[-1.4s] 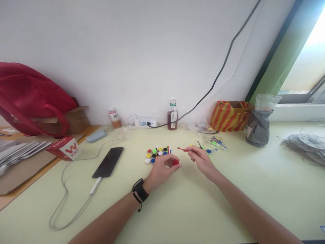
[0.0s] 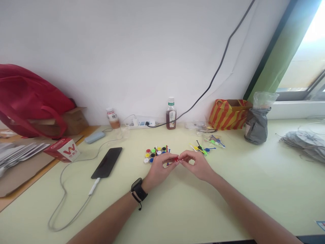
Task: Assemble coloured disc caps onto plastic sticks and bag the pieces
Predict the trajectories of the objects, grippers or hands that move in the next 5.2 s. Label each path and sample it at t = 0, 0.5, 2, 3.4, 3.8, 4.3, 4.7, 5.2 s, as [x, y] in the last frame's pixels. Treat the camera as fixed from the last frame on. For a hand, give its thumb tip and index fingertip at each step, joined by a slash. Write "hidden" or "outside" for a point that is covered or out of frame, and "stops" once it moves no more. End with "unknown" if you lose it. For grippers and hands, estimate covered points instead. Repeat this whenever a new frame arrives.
left hand: [179, 163]/[181, 158] [179, 164]/[180, 163] [176, 158]/[175, 155] [177, 159]/[176, 155] [175, 157]/[175, 154] stops
right hand: [181, 162]/[180, 162] [181, 156]/[180, 156] [183, 153]/[186, 161] [180, 159]/[178, 146] [185, 152]/[193, 168] [185, 155]/[180, 155] [184, 150]/[180, 157] [182, 157]/[182, 139]

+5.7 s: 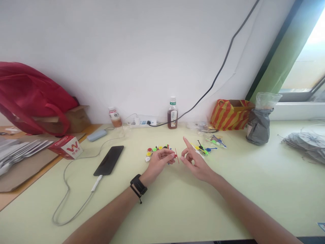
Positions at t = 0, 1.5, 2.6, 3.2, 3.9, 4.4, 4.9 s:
red disc cap: [176, 156] [183, 162] stops
red plastic stick: [177, 156] [182, 166] stops
black stick with disc cap: [201, 147] [191, 154] [189, 157] stops
yellow stick with disc cap: [197, 148] [187, 154] [185, 157] stops
small clear plastic bag: hidden hidden [196, 128] [184, 141] [175, 140] [178, 140] [174, 134]
left hand: [176, 155]/[175, 154] [184, 177]/[190, 167] [171, 145]/[173, 140] [181, 133]/[180, 121] [167, 133]/[167, 133] [172, 136]/[170, 134] [164, 125]/[164, 128]
right hand: [182, 158]/[182, 140] [189, 155]/[185, 152] [195, 134]/[191, 133] [189, 129]/[185, 125] [180, 135]/[176, 125] [184, 137]/[180, 126] [183, 124]/[185, 126]

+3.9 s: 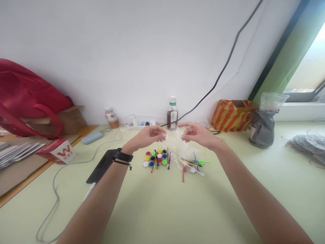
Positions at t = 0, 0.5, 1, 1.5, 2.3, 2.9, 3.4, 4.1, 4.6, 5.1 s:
blue stick with disc cap: [196, 161] [196, 161] [196, 161] [196, 161] [196, 161] [196, 161] [196, 161] [196, 161] [197, 134] [173, 147]
small clear plastic bag: [176, 144] [178, 144] [175, 137] [173, 137] [172, 139] [173, 138] [175, 139] [164, 144] [165, 144] [168, 145]
left hand: [167, 137]/[167, 136] [172, 140]/[171, 137] [164, 128]/[164, 130] [156, 121]/[165, 130] [154, 120]/[178, 130] [171, 130]/[171, 116] [177, 153]/[184, 128] [166, 148]/[169, 130] [166, 148]/[172, 134] [171, 148]/[180, 138]
right hand: [181, 139]/[177, 128] [186, 140]/[182, 129] [184, 127]/[187, 129] [179, 130]/[181, 133] [190, 126]/[170, 136] [192, 115]/[173, 131] [180, 124]/[171, 138] [192, 154]/[194, 153] [201, 129]/[202, 127] [186, 128]/[186, 130]

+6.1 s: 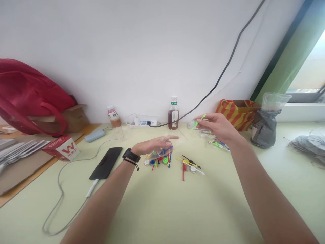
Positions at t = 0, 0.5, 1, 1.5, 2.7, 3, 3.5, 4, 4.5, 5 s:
blue stick with disc cap: [166, 151] [165, 151] [170, 144] [171, 144] [165, 143] [166, 143] hidden hidden hidden hidden
green stick with disc cap: [197, 123] [181, 136] [194, 125] [189, 134] [169, 138] [168, 135] [166, 137] [170, 137] [169, 137] [171, 134]
black stick with disc cap: [191, 162] [191, 162] [191, 162] [191, 162] [191, 162] [193, 162] [197, 125] [192, 126] [192, 130] [178, 146]
small clear plastic bag: [168, 147] [168, 147] [172, 145] [174, 144] [172, 138] [173, 138] [175, 140] [179, 139] stops
left hand: [172, 144]/[180, 139] [175, 146]/[181, 142] [175, 151]/[183, 138] [176, 153]/[184, 139] [171, 134]/[175, 139] [173, 137]/[173, 138] [173, 142]/[173, 140] [174, 144]/[176, 137] [175, 144]/[174, 135] [175, 141]/[174, 136]
right hand: [198, 121]/[195, 122] [186, 131]/[182, 132] [198, 118]/[199, 117] [190, 126]/[192, 127] [190, 135]/[187, 135] [186, 162]/[184, 161] [203, 119]/[203, 119] [196, 119]/[195, 119] [196, 121]/[196, 121] [196, 123]/[196, 126]

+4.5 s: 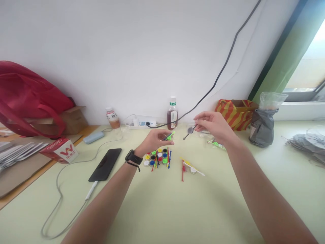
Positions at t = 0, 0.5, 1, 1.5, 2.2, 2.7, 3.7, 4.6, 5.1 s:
green stick with disc cap: [168, 138] [169, 135] [166, 132] [167, 134] [168, 135] [168, 135] [168, 134] [167, 132] [164, 132]
black stick with disc cap: [190, 130] [177, 146] [175, 145] [173, 147] [176, 147] [175, 146] [175, 149] [173, 145] [172, 142]
yellow stick with disc cap: [188, 163] [188, 163] [188, 163] [200, 115] [185, 130] [181, 137] [183, 133] [176, 141] [173, 138]
small clear plastic bag: [178, 140] [178, 139] [174, 137] [174, 139] [177, 139] [177, 139] [178, 139] [175, 138] [171, 135]
left hand: [174, 144]/[173, 136] [175, 141]/[174, 136] [172, 137]/[170, 135] [172, 139]/[170, 138] [173, 140]/[173, 137] [173, 140]/[172, 137] [174, 139]/[174, 137] [173, 137]/[173, 130] [170, 136]/[170, 133]
right hand: [195, 122]/[195, 121] [195, 123]/[195, 126] [185, 161]/[181, 159] [207, 110]/[208, 107] [189, 125]/[188, 124] [190, 127]/[190, 128] [194, 129]/[194, 133] [196, 126]/[194, 127] [185, 171]/[183, 166]

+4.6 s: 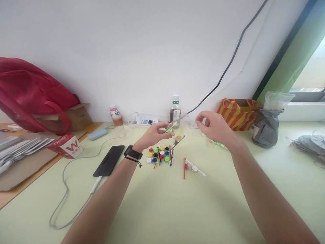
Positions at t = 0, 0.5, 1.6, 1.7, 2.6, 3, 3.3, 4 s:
red disc cap: [186, 166] [186, 166] [186, 166] [186, 166] [190, 171] [189, 161] [195, 123] [188, 134]
red plastic stick: [185, 168] [185, 168] [185, 168] [185, 168] [189, 175] [189, 165] [194, 124] [188, 134]
green stick with disc cap: [170, 130] [166, 130] [171, 135] [173, 135] [168, 132] [167, 131] [168, 130] [174, 135]
black stick with disc cap: [176, 142] [175, 140] [180, 149] [182, 148] [175, 143] [174, 142] [175, 143] [183, 146]
yellow stick with disc cap: [178, 138] [176, 136] [182, 143] [183, 143] [176, 139] [175, 137] [177, 139] [184, 142]
white stick with disc cap: [195, 168] [195, 168] [190, 124] [187, 128] hidden hidden hidden hidden
left hand: [175, 134]/[175, 128] [173, 134]/[172, 131] [177, 141]/[178, 137] [178, 141]/[179, 137] [174, 138]/[175, 133] [173, 136]/[173, 132] [174, 136]/[174, 133] [180, 142]/[182, 135]
right hand: [198, 124]/[197, 126] [187, 168]/[184, 164] [197, 118]/[199, 119] [194, 122]/[195, 123] [187, 171]/[188, 162] [191, 164]/[185, 161] [198, 118]/[195, 113] [189, 125]/[192, 127]

